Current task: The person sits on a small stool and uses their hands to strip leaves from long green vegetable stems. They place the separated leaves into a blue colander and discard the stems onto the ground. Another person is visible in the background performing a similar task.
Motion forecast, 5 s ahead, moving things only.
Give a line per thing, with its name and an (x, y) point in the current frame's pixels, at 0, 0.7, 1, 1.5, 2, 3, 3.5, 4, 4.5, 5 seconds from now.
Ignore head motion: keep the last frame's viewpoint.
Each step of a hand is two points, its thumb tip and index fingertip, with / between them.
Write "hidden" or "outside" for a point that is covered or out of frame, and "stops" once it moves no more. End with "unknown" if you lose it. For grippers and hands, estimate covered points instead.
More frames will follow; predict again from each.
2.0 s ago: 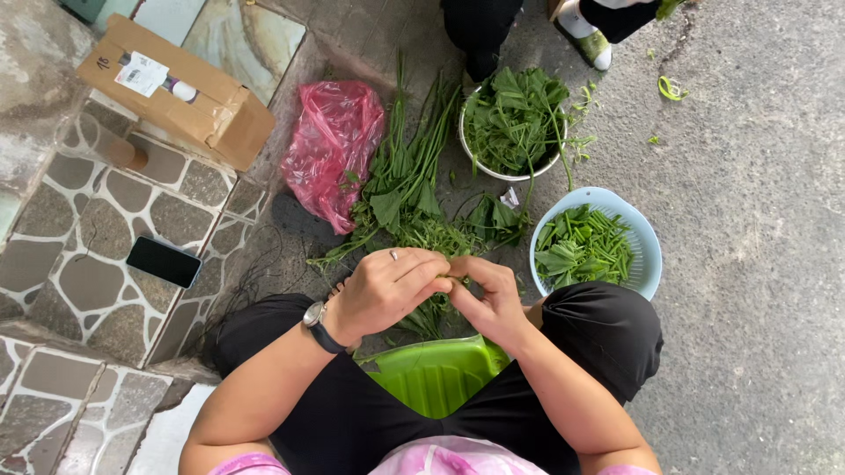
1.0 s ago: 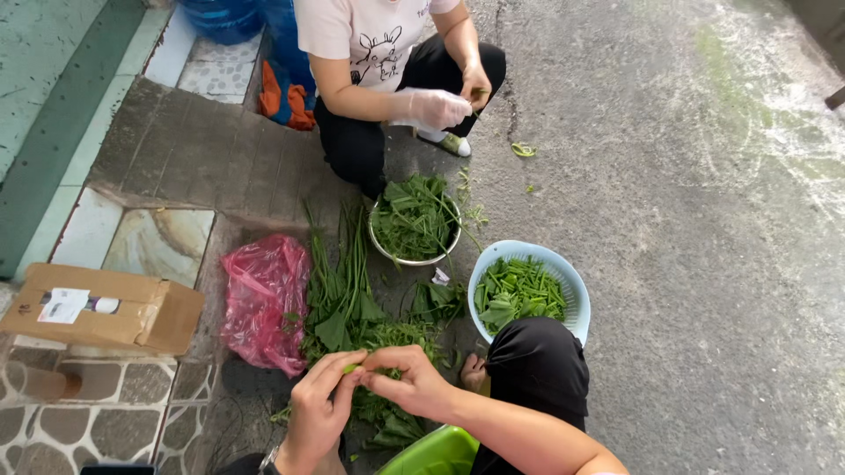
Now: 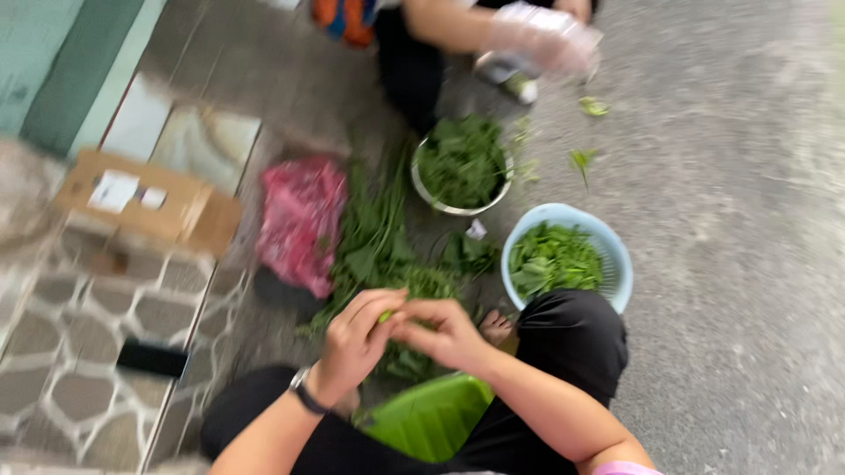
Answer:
long green vegetable stem: (388, 317) (374, 307) (367, 306) (383, 309) (380, 316) (386, 295) (390, 306) (379, 291) (362, 272) (351, 272)
left hand: (394, 314)/(402, 302) (379, 303)/(387, 298) (370, 301)/(380, 298) (388, 307)/(398, 298) (389, 310)/(395, 303) (390, 305)/(396, 301) (391, 305)/(399, 295) (387, 305)/(393, 301) (381, 298)/(389, 302) (375, 292)/(383, 300)

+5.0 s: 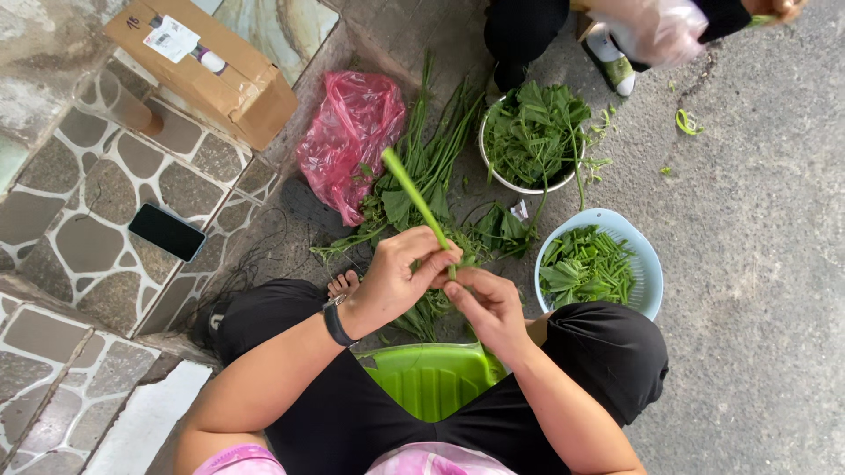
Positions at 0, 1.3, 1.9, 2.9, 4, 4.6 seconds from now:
long green vegetable stem: (429, 218) (492, 276) (495, 251) (489, 270) (423, 225) (448, 258)
left hand: (455, 248)/(458, 260) (462, 279)/(477, 274) (470, 252)/(467, 248) (483, 276)/(496, 262) (428, 233)/(433, 210) (454, 282)/(448, 236)
right hand: (448, 287)/(440, 286) (526, 269)/(525, 267) (537, 262)/(530, 249) (494, 278)/(493, 268) (567, 174)/(613, 107) (457, 279)/(446, 271)

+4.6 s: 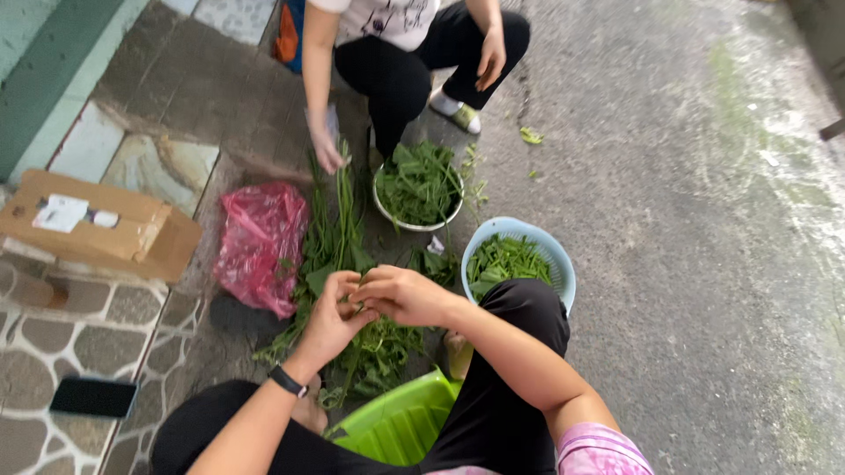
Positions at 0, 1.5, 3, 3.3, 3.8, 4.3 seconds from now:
long green vegetable stem: (357, 293) (362, 300) (353, 294) (367, 279) (364, 296) (371, 305)
left hand: (375, 314)/(356, 279) (354, 306)/(365, 299) (353, 313)/(351, 309) (366, 305)/(366, 297) (368, 310)/(365, 303) (379, 324)/(379, 324)
right hand: (363, 303)/(352, 301) (378, 299)/(385, 306) (389, 273)/(389, 270) (375, 289)/(372, 271) (358, 312)/(365, 297) (371, 325)/(374, 305)

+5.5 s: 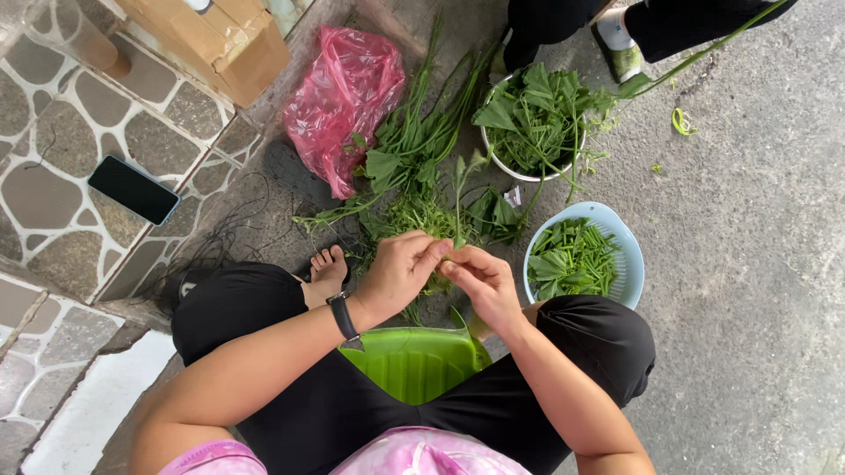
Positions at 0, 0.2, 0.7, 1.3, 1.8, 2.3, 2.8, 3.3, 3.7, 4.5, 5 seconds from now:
long green vegetable stem: (458, 235) (455, 244) (454, 244) (453, 244) (456, 255) (458, 270) (446, 256) (440, 247) (442, 247) (435, 242) (396, 222)
left hand: (444, 241)/(441, 265) (446, 240)/(437, 267) (440, 244)/(443, 255) (450, 272)/(457, 248) (440, 266)/(446, 257) (453, 269)/(460, 260) (454, 259)/(450, 259) (444, 253)/(440, 259) (455, 262)/(449, 255) (438, 247)/(442, 250) (337, 145)/(348, 153)
right hand: (439, 267)/(439, 267) (444, 269)/(445, 272) (453, 262)/(451, 270) (465, 259)/(461, 266) (459, 268)/(460, 268) (461, 275)/(456, 272) (443, 271)/(439, 271) (441, 268)/(443, 266) (443, 268)/(446, 260) (443, 267)/(447, 268) (468, 267)/(474, 262)

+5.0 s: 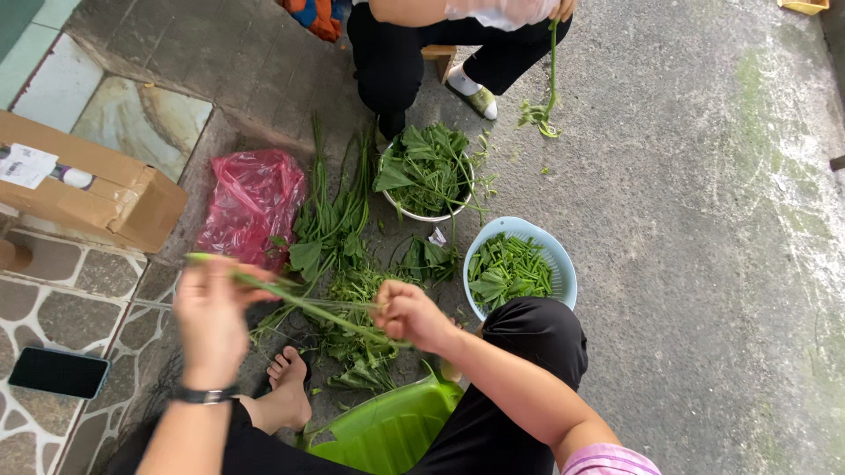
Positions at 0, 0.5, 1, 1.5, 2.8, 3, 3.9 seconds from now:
long green vegetable stem: (301, 303) (48, 338) (305, 264) (303, 311) (351, 309) (350, 305) (357, 298)
left hand: (221, 259)/(235, 261) outside (296, 293)/(281, 285) (347, 317)/(365, 310) (353, 305)/(360, 298) (352, 298)/(358, 294) (353, 298)/(361, 291)
right hand: (386, 316)/(387, 310) (546, 227)/(551, 234) (369, 327)/(360, 305) (374, 321)/(365, 310) (359, 323)/(356, 322) (362, 321)/(360, 319) (368, 320)/(361, 318)

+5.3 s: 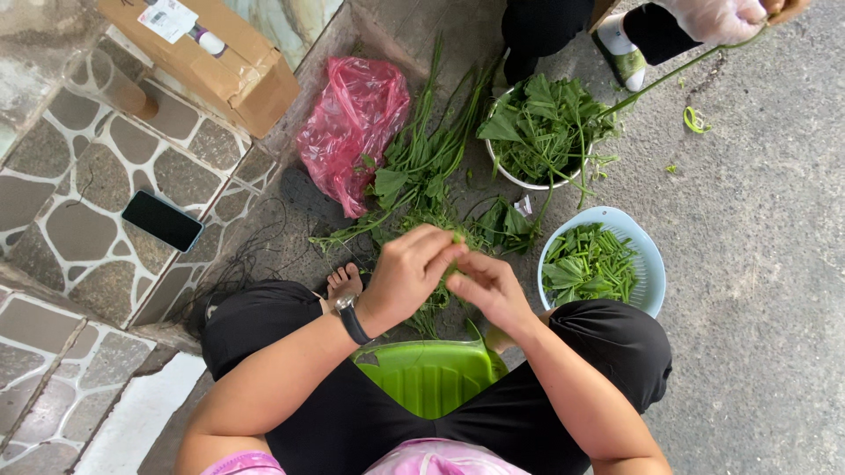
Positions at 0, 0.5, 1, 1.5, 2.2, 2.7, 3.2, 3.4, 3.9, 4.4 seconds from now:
long green vegetable stem: (457, 245) (455, 243) (449, 242) (464, 245) (453, 236) (453, 232) (465, 233) (456, 219) (464, 229) (457, 218)
right hand: (445, 279)/(439, 274) (448, 270)/(441, 272) (445, 280)/(444, 285) (452, 271)/(445, 272) (448, 285)/(442, 276) (445, 276)/(442, 278) (454, 264)/(446, 263) (446, 269)/(441, 272) stops

